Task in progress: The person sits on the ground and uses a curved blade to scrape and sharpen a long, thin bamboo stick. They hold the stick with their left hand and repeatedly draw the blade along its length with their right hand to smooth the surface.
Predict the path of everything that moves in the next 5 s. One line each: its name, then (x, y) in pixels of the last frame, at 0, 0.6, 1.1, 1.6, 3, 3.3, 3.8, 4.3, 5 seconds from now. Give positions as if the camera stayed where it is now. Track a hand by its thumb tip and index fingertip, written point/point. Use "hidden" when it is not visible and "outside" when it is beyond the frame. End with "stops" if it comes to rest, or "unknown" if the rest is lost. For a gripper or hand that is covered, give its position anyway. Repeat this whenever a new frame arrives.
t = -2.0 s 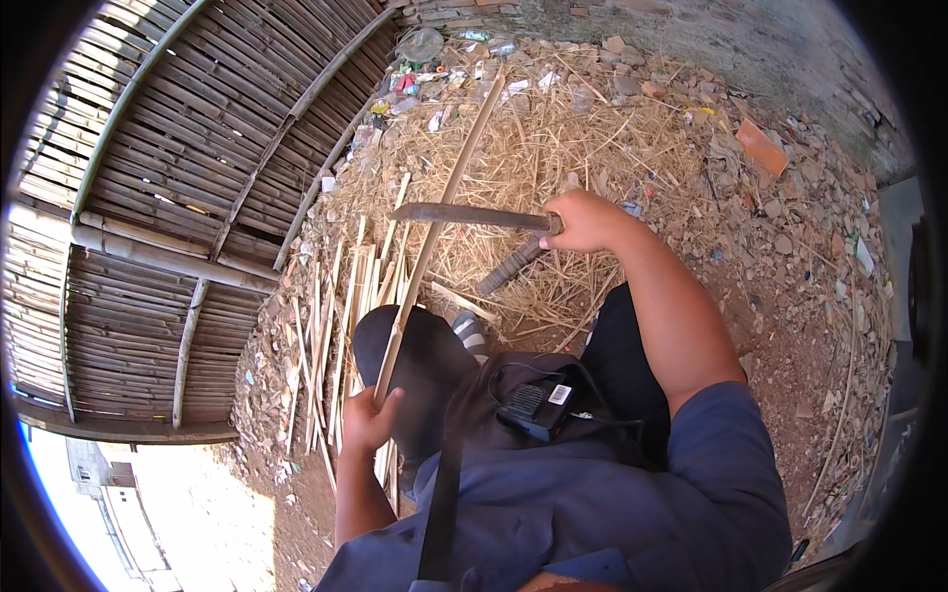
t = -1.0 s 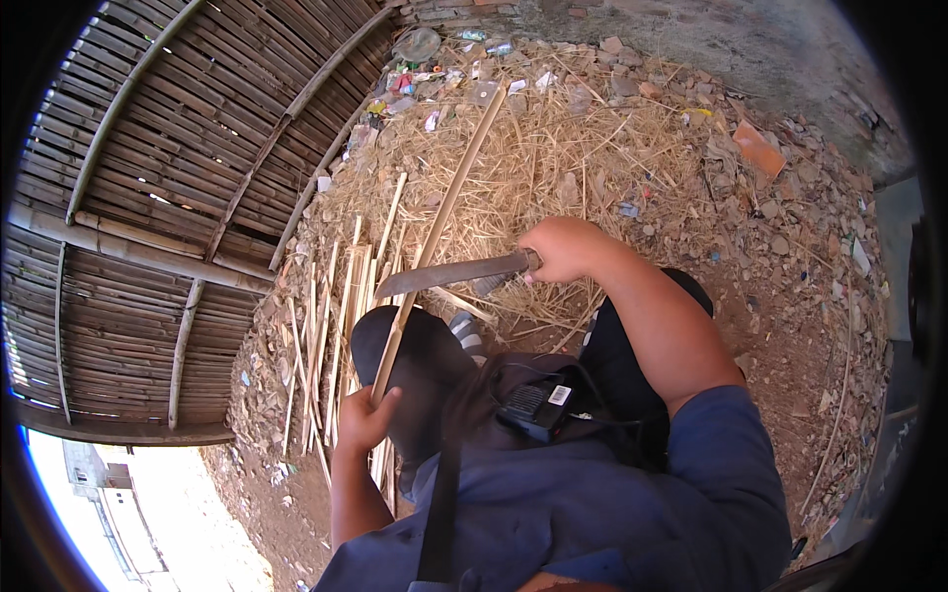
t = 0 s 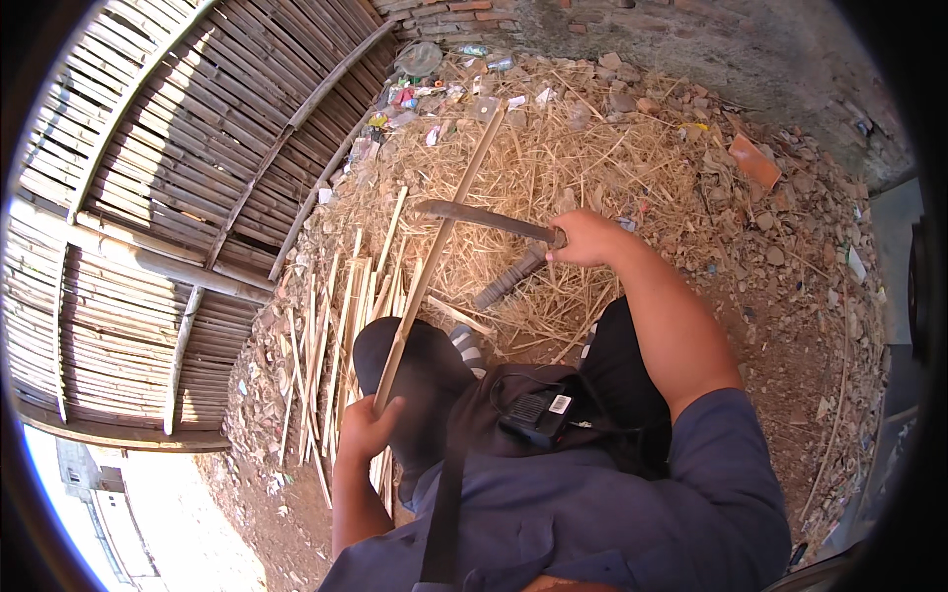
curved machete blade: (499, 222) (491, 232) (500, 209) (508, 199) (471, 278) (511, 192) (494, 220) (470, 271) (473, 265)
right hand: (551, 258)/(560, 244) (547, 265)/(553, 248) (550, 250)/(559, 237) (552, 245)/(560, 231) (532, 296)/(536, 277) (554, 240)/(565, 224) (547, 257)/(557, 242) (535, 293)/(538, 274) (537, 285)/(540, 268)

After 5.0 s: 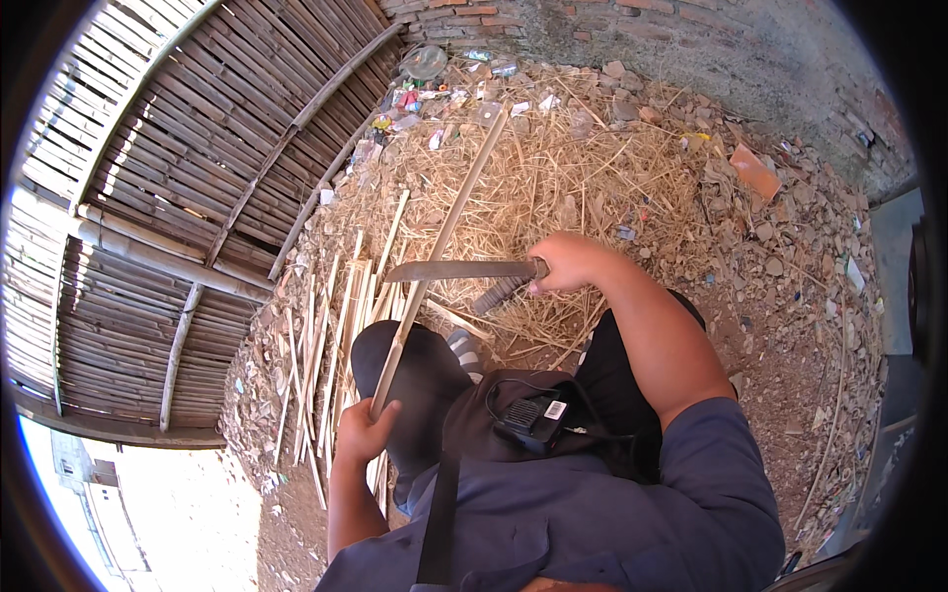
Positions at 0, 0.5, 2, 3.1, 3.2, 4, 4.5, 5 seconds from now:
curved machete blade: (474, 269) (500, 223) (496, 231) (497, 222) (511, 193) (472, 269) (497, 231) (525, 195)
right hand: (537, 291)/(541, 275) (551, 265)/(559, 248) (547, 274)/(551, 251) (547, 263)/(556, 243) (551, 243)/(560, 224) (533, 299)/(537, 277) (547, 275)/(554, 255) (562, 248)/(573, 231)

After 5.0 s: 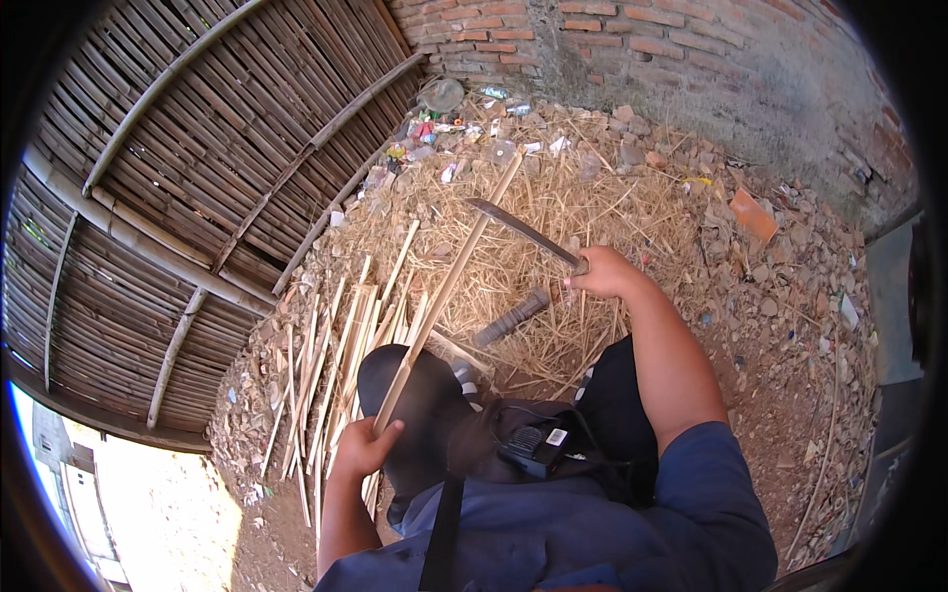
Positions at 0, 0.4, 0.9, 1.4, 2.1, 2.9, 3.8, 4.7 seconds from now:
curved machete blade: (533, 234) (486, 296) (518, 253) (511, 264) (513, 255) (512, 258) (517, 254) (536, 223)
right hand: (565, 286)/(576, 271) (539, 330)/(541, 309) (558, 300)/(568, 282) (558, 306)/(563, 285) (555, 303)/(565, 284) (552, 305)/(563, 285) (561, 299)/(568, 281) (567, 279)/(575, 263)

